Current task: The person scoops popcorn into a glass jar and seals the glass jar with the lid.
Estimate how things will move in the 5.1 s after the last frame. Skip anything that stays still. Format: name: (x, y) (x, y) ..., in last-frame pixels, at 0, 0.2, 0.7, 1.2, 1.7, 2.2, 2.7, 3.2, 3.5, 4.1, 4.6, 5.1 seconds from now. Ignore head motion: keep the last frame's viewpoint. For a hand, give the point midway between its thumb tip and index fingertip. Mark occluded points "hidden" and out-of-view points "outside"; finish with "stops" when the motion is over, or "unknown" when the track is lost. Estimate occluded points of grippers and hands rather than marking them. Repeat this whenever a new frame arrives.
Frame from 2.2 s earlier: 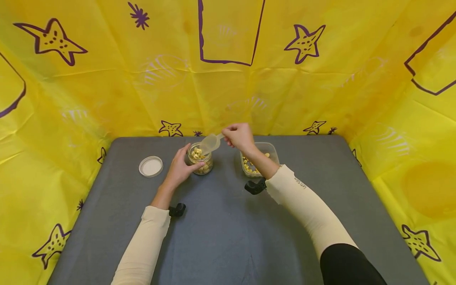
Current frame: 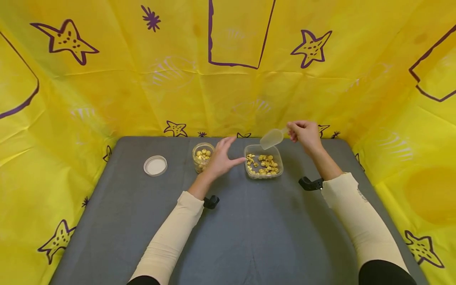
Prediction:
translucent plastic scoop: (273, 139) (274, 142) (271, 151) (273, 153) (274, 152) (275, 161) (270, 162) (268, 164) stops
left hand: (239, 148) (245, 154) (249, 166) stops
right hand: (285, 124) (283, 128) (272, 144) (276, 143) (278, 141) (284, 147) (281, 155) (280, 159) (280, 160) (281, 162) stops

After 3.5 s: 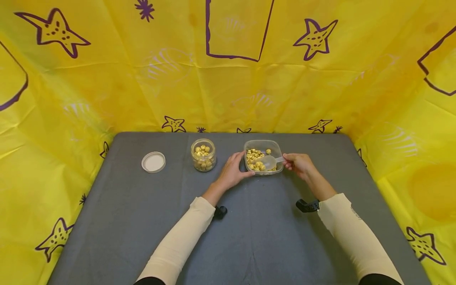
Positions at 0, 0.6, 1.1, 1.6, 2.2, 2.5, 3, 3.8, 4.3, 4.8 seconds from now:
translucent plastic scoop: (269, 162) (269, 163) (269, 163) (269, 164) (270, 162) (271, 161) (273, 159) (275, 158) (276, 157) (275, 152)
right hand: (281, 157) (282, 159) (284, 161) (284, 162) (285, 161) (287, 159) (288, 158) (292, 156) (293, 155) (293, 150)

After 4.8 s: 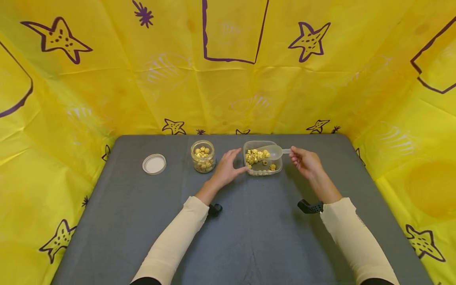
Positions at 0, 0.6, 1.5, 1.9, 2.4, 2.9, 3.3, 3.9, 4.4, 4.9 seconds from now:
translucent plastic scoop: (273, 152) (268, 144) (239, 138) (231, 140) (224, 139) (219, 139) (219, 139) (215, 141) (212, 141) (210, 143)
left hand: (243, 159) (233, 149) (204, 144) (199, 147) (197, 150) (197, 150) unknown
right hand: (290, 149) (287, 139) (258, 132) (249, 133) (238, 130) (230, 127) (230, 126) (220, 130) (213, 132) (209, 134)

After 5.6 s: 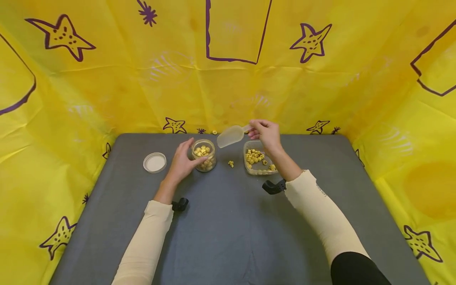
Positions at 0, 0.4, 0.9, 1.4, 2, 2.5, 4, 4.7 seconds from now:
translucent plastic scoop: (232, 136) (253, 133) (266, 137) (276, 144) (277, 148) (268, 151) (266, 163) (267, 162)
left hand: (196, 148) (204, 141) (221, 138) (238, 146) (244, 157) (247, 161) (248, 161) unknown
right hand: (246, 121) (271, 119) (285, 124) (292, 132) (290, 137) (284, 144) (280, 159) (283, 159)

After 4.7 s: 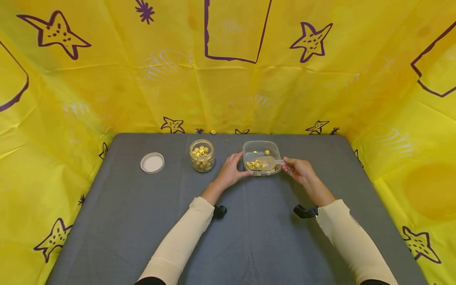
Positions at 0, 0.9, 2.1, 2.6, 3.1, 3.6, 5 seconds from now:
translucent plastic scoop: (266, 163) (270, 159) (271, 150) (268, 144) (259, 139) (246, 136) (218, 140)
right hand: (282, 159) (288, 157) (290, 146) (288, 139) (280, 134) (266, 129) (232, 129)

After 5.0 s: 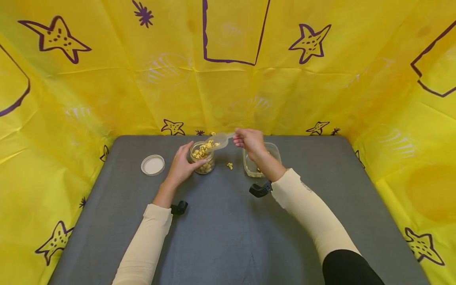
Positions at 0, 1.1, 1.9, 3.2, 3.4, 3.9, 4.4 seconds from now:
translucent plastic scoop: (217, 142) (211, 139) (234, 138) (266, 160) stops
right hand: (232, 130) (216, 127) (250, 125) (284, 153) (283, 156) (286, 155) (284, 143)

